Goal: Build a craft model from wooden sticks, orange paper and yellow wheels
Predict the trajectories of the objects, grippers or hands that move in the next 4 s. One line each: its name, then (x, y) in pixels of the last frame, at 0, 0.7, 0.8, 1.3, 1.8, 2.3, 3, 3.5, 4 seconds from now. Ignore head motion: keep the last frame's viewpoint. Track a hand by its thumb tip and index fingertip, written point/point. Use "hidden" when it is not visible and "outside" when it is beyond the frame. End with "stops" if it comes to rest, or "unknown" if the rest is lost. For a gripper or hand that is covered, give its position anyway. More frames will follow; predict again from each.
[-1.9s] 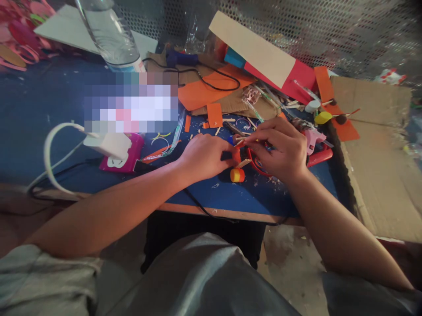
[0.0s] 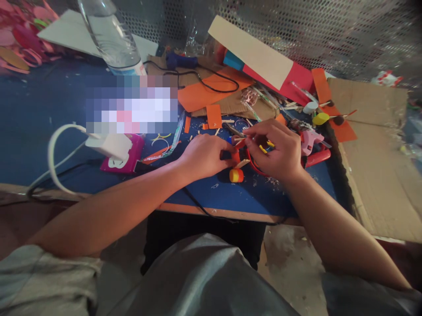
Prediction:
stick craft model with yellow wheel: (236, 165) (236, 166) (236, 166) (236, 165) (236, 165) (239, 167) (250, 177) (257, 172) (264, 177)
orange paper strip: (235, 155) (235, 156) (235, 156) (235, 157) (235, 156) (233, 162) (242, 173) (245, 167) (247, 155)
left hand: (237, 163)/(233, 156) (236, 163)/(234, 157) (236, 163)/(234, 157) (225, 153)/(225, 155) (218, 149)/(238, 122) (224, 156)/(238, 146) (237, 178)/(244, 159) (243, 176)/(242, 156) (251, 181)/(245, 161)
right hand: (249, 139)/(241, 136) (241, 141)/(240, 141) (241, 141)/(240, 141) (241, 141)/(240, 141) (243, 141)/(236, 139) (242, 142)/(239, 141) (244, 153)/(241, 151) (245, 154)/(245, 131) (261, 135)/(252, 128)

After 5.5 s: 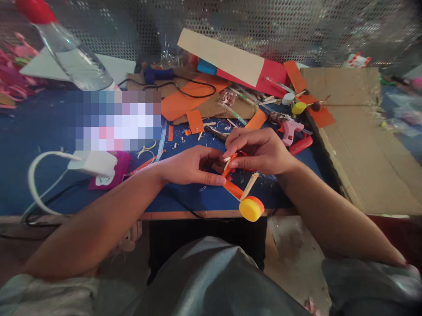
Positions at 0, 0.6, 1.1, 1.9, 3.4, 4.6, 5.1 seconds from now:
stick craft model with yellow wheel: (241, 190) (217, 172) (215, 168) (215, 169) (204, 152) (205, 158) (206, 160)
orange paper strip: (229, 180) (215, 159) (218, 158) (218, 156) (209, 141) (209, 143) (210, 145)
scissors with red and yellow handles: (238, 153) (238, 153) (238, 153) (238, 153) (240, 138) (263, 137) (260, 140)
left hand: (228, 190)/(229, 174) (224, 163)/(228, 142) (220, 150)/(223, 143) (219, 149)/(220, 146) (210, 127)/(204, 125) (209, 132)/(207, 130) (209, 135)/(208, 131)
right hand: (227, 170)/(224, 159) (221, 152)/(221, 149) (216, 150)/(224, 140) (216, 149)/(223, 147) (249, 147)/(238, 126) (272, 144)/(268, 130) (270, 148)/(263, 133)

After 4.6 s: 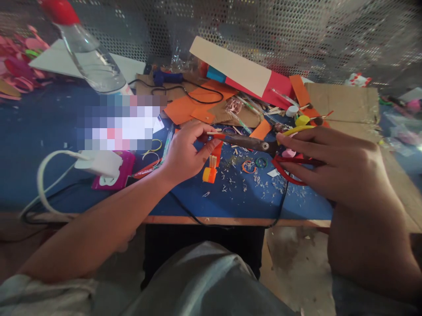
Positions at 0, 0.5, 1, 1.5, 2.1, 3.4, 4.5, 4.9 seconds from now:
stick craft model with yellow wheel: (212, 164) (212, 166) (213, 168) (214, 168) (214, 168) (215, 169) (219, 169) (219, 168)
left hand: (218, 139)/(216, 137) (218, 142)/(216, 138) (218, 143)/(217, 140) (220, 142)/(218, 140) (220, 142)/(216, 141) (219, 148)/(220, 147) (213, 156)/(214, 138) (217, 155)/(215, 137)
right hand: (280, 156)/(277, 142) (277, 159)/(271, 144) (274, 159)/(267, 145) (276, 159)/(269, 144) (280, 152)/(275, 135) (223, 150)/(229, 152) stops

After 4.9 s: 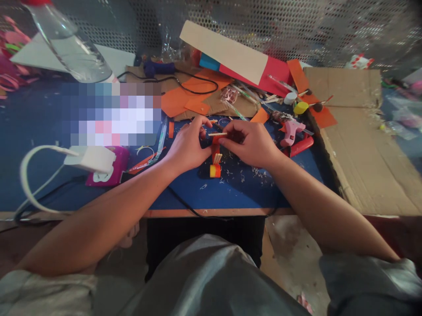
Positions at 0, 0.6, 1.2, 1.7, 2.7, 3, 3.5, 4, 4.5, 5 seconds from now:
right hand: (218, 141)/(224, 140) (216, 138)/(215, 137) (216, 137)/(215, 139) (216, 137)/(215, 139) (220, 141)/(213, 131) (226, 142)/(214, 130) (229, 153)/(216, 124) (220, 155)/(214, 121) (224, 154)/(213, 120) (224, 155)/(213, 121)

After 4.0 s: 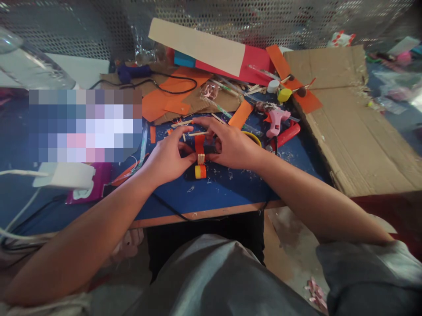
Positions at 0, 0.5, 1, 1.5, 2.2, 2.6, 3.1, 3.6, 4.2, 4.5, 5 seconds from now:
orange paper strip: (199, 144) (200, 144) (200, 144) (201, 145) (198, 137) (196, 124) (196, 125) (195, 127) (194, 134) (191, 145) (194, 145)
left hand: (196, 156)/(193, 130) (196, 156)/(195, 132) (197, 157)/(196, 132) (197, 157)/(196, 132) (186, 139)/(184, 119) (174, 117)/(165, 110) (191, 130)/(186, 121) (189, 130)/(187, 122) (186, 135)/(188, 127) (194, 148)/(197, 139) (186, 141)/(185, 147)
right hand: (204, 155)/(192, 122) (208, 154)/(192, 121) (208, 155)/(191, 122) (209, 148)/(193, 121) (204, 128)/(207, 125) (214, 114)/(218, 114) (210, 123)/(212, 115) (205, 129)/(205, 121) (202, 135)/(201, 129) (199, 143)/(198, 145) (200, 147)/(197, 150)

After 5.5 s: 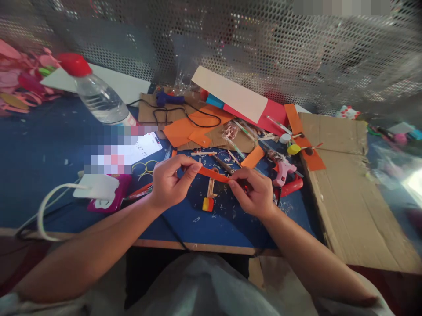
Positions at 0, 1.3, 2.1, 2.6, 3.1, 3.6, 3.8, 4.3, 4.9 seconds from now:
stick craft model with yellow wheel: (210, 193) (212, 189) (209, 177) (211, 177) (213, 180) (213, 182) (214, 183) (211, 183) (209, 182)
orange paper strip: (214, 175) (232, 176) (239, 186) (239, 185) (232, 196) (231, 182) (231, 180) (247, 171) (239, 172)
left hand: (201, 163)/(200, 171) (206, 185)/(212, 162) (211, 174)/(203, 151) (219, 177)/(207, 165) (222, 181)/(210, 174) (221, 177)/(212, 175) (219, 176)/(208, 177) (222, 187)/(209, 179) (204, 179)/(200, 178)
right hand: (228, 180)/(229, 183) (222, 184)/(223, 188) (222, 184)/(227, 179) (221, 183)/(226, 179) (215, 190)/(219, 186) (218, 182)/(221, 180) (218, 182)/(219, 180) (231, 177)/(228, 182) (224, 184)/(228, 186)

